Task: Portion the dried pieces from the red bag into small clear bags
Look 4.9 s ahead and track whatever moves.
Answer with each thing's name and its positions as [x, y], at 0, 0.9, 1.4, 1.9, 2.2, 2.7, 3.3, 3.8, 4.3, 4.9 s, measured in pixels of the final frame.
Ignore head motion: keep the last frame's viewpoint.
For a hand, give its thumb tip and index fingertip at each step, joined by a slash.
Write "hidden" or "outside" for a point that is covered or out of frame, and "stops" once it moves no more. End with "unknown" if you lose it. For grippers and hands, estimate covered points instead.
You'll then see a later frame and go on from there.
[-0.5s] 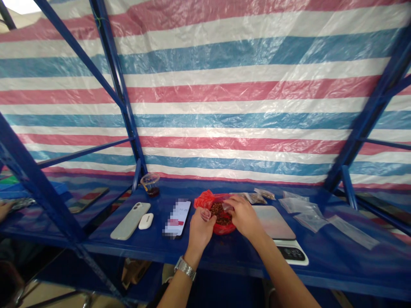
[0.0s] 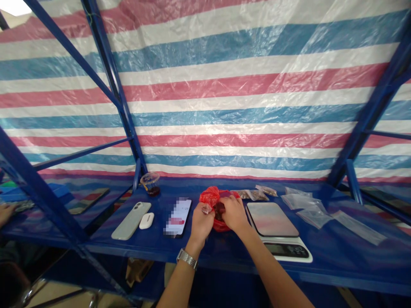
small clear zip bag: [206, 210] [210, 210] [209, 211] [207, 216] [206, 220] [205, 216] [209, 214] [209, 213] [206, 203] [218, 207]
small clear scoop cup: [221, 207] [219, 205] [213, 206] [227, 216] [223, 215] [222, 212] [214, 208] [218, 203] hidden hidden
right hand: [225, 211]/[218, 205] [223, 210]/[212, 203] [219, 207]/[206, 204] [234, 219]/[224, 215] [226, 221]/[218, 216] [223, 215]/[215, 210] [220, 209]/[209, 205] [223, 206]/[216, 201] [213, 206]/[209, 208] [224, 205]/[223, 206]

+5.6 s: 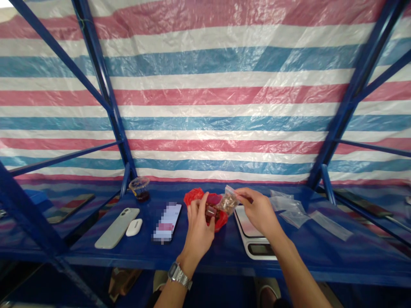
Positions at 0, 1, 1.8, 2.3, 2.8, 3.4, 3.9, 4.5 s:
small clear zip bag: [228, 201] [246, 218] [253, 218] [241, 209] [215, 215] [214, 217] [220, 207] [254, 221]
right hand: [239, 196]/[233, 196] [241, 192]/[238, 191] [262, 206]/[259, 206] [245, 199]/[242, 196] [214, 200]/[211, 191] [212, 202]/[209, 196] [232, 200]/[232, 192] [274, 205]/[270, 201]

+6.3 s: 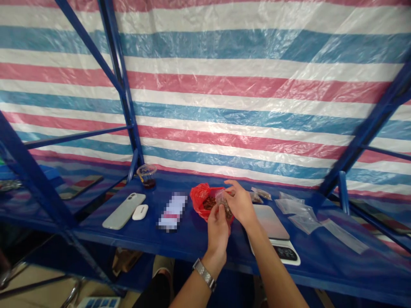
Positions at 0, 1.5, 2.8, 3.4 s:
small clear zip bag: [223, 204] [266, 222] [250, 213] [240, 217]
left hand: [225, 200]/[228, 206] [233, 213]/[230, 199] [245, 215]/[240, 204] [240, 206]/[240, 206]
right hand: [225, 193]/[223, 183] [288, 213]/[285, 216] [262, 207]/[258, 212] [244, 205]/[239, 209]

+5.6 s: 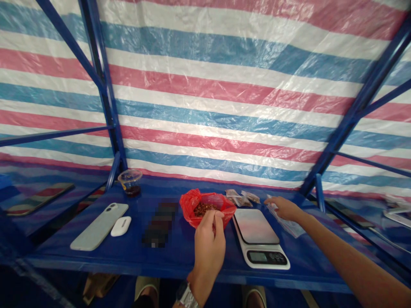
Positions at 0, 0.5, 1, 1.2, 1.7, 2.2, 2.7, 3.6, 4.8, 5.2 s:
red plastic bag of dried pieces: [205, 208] [205, 208] [205, 208] [205, 208] [205, 208] [205, 208] [209, 215] [211, 217] [212, 216] [214, 214]
small clear zip bag: hidden [240, 227] [219, 231] [218, 228] [216, 228] [213, 227] [194, 213] [194, 211] [196, 213] [198, 210]
small clear scoop cup: hidden hidden hidden hidden hidden hidden [217, 216] [212, 211] [218, 209] [215, 208]
left hand: [218, 214]/[227, 221] [250, 234]/[233, 206] [238, 231]/[232, 224] [232, 228]/[230, 223] [221, 231]/[227, 225] [220, 227]/[219, 226] [197, 217]/[196, 213] [201, 209]/[200, 209] [201, 217]/[201, 216] [203, 215]/[204, 212]

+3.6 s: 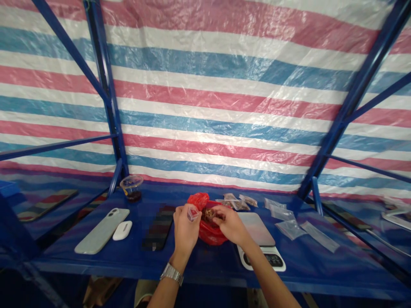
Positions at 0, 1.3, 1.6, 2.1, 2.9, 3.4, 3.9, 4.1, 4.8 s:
small clear zip bag: [193, 214] [195, 216] [197, 213] [196, 216] [195, 220] [196, 220] [197, 222] [197, 223] [202, 218]
right hand: [214, 219]/[209, 213] [222, 217]/[215, 210] [219, 217]/[213, 210] [222, 225]/[212, 219] [218, 229]/[209, 221] [214, 217]/[208, 211] [212, 220]/[199, 218] [212, 219]/[198, 216] [223, 223]/[214, 216]

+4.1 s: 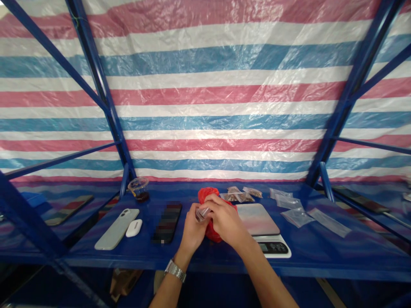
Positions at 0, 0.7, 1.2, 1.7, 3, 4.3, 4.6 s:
small clear scoop cup: [204, 211] [219, 211] [217, 216] [215, 213] [218, 211] [207, 208] [206, 208]
right hand: [213, 212]/[199, 210] [226, 216]/[217, 209] [221, 220]/[213, 215] [217, 217]/[210, 211] [227, 213]/[218, 206] [212, 211]/[202, 205] [211, 208]/[203, 204]

